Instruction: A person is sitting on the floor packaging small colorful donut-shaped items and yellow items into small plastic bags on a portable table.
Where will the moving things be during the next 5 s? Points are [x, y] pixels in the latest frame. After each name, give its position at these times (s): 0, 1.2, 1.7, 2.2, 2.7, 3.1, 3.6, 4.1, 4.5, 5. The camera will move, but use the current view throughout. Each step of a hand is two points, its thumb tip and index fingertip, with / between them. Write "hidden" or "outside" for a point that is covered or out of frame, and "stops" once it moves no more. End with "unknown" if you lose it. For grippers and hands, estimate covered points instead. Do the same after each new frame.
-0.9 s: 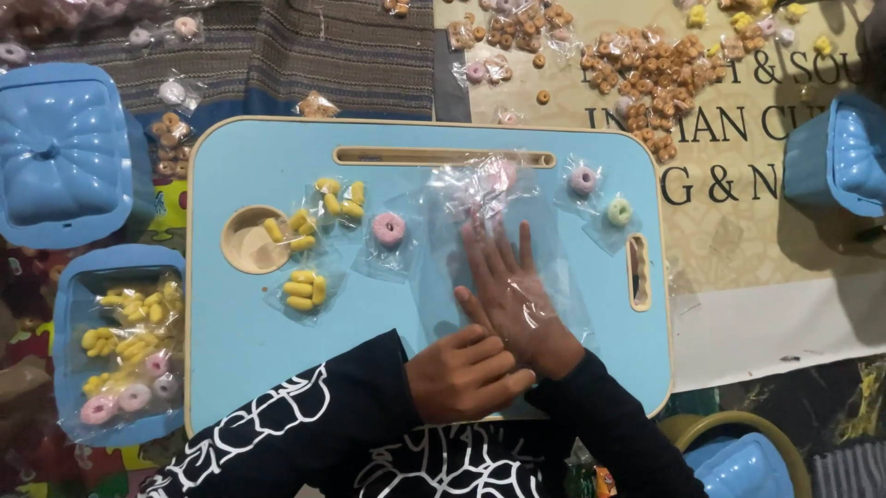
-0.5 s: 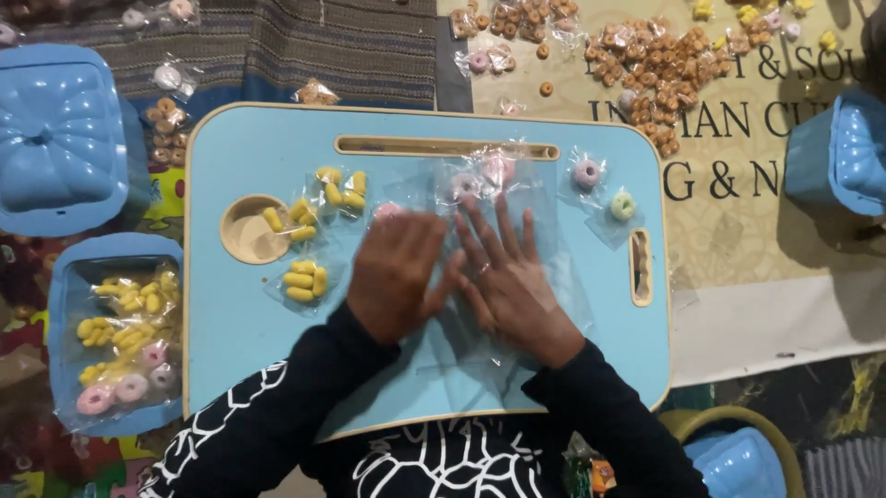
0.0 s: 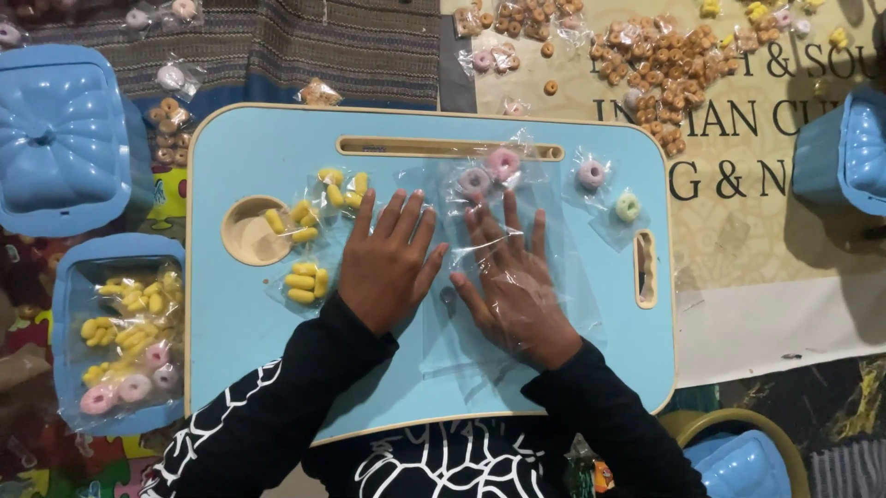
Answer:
wrapped pink donut: [388, 217] [388, 217] [388, 217] [390, 213] [463, 232] [479, 250] [611, 156] [644, 134] [518, 390] [506, 287]
large clear plastic bag: [501, 260] [498, 272] [498, 272] [498, 272] [498, 272] [498, 272] [498, 272] [492, 266] [492, 282] [499, 282]
left hand: [445, 243]/[430, 210] [429, 239]/[431, 189] [388, 243]/[364, 214] [389, 235]/[376, 192] [450, 263]/[442, 205] [473, 275]/[458, 228] [495, 355]/[478, 292] [478, 332]/[471, 324] [491, 320]/[483, 315] [508, 339]/[509, 326]
right hand: [450, 277]/[465, 210] [490, 439]/[479, 351] [543, 249]/[536, 230] [545, 239]/[537, 240] [511, 310]/[497, 251] [518, 321]/[502, 258] [652, 214]/[609, 165] [662, 210]/[635, 159] [564, 385]/[530, 395] [495, 370]/[501, 314]

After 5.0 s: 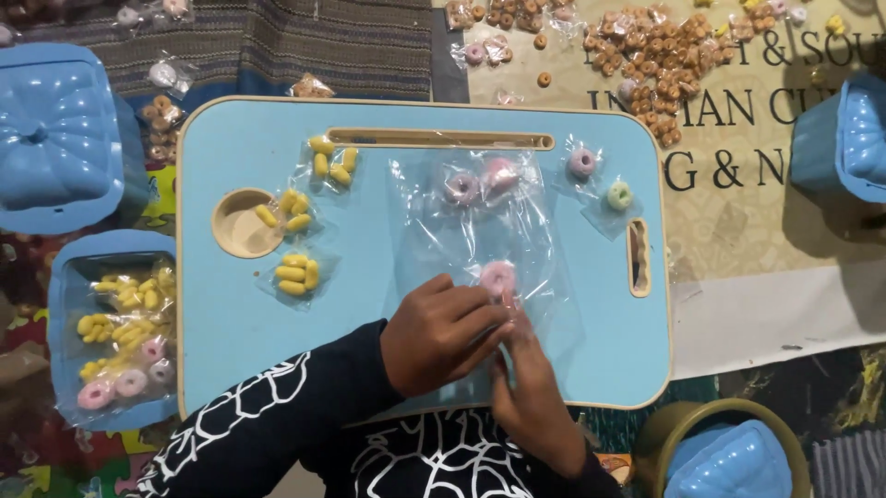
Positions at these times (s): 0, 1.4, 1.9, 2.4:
wrapped pink donut: [498, 278] [458, 227] [447, 217] [451, 216]
large clear plastic bag: [482, 260] [455, 263] [444, 265] [454, 263]
left hand: [500, 329]/[501, 316] [444, 241]/[432, 201] [438, 231]/[428, 193] [440, 232]/[419, 190]
right hand: [489, 361]/[494, 306] [445, 295]/[472, 224] [450, 300]/[450, 233] [452, 300]/[460, 226]

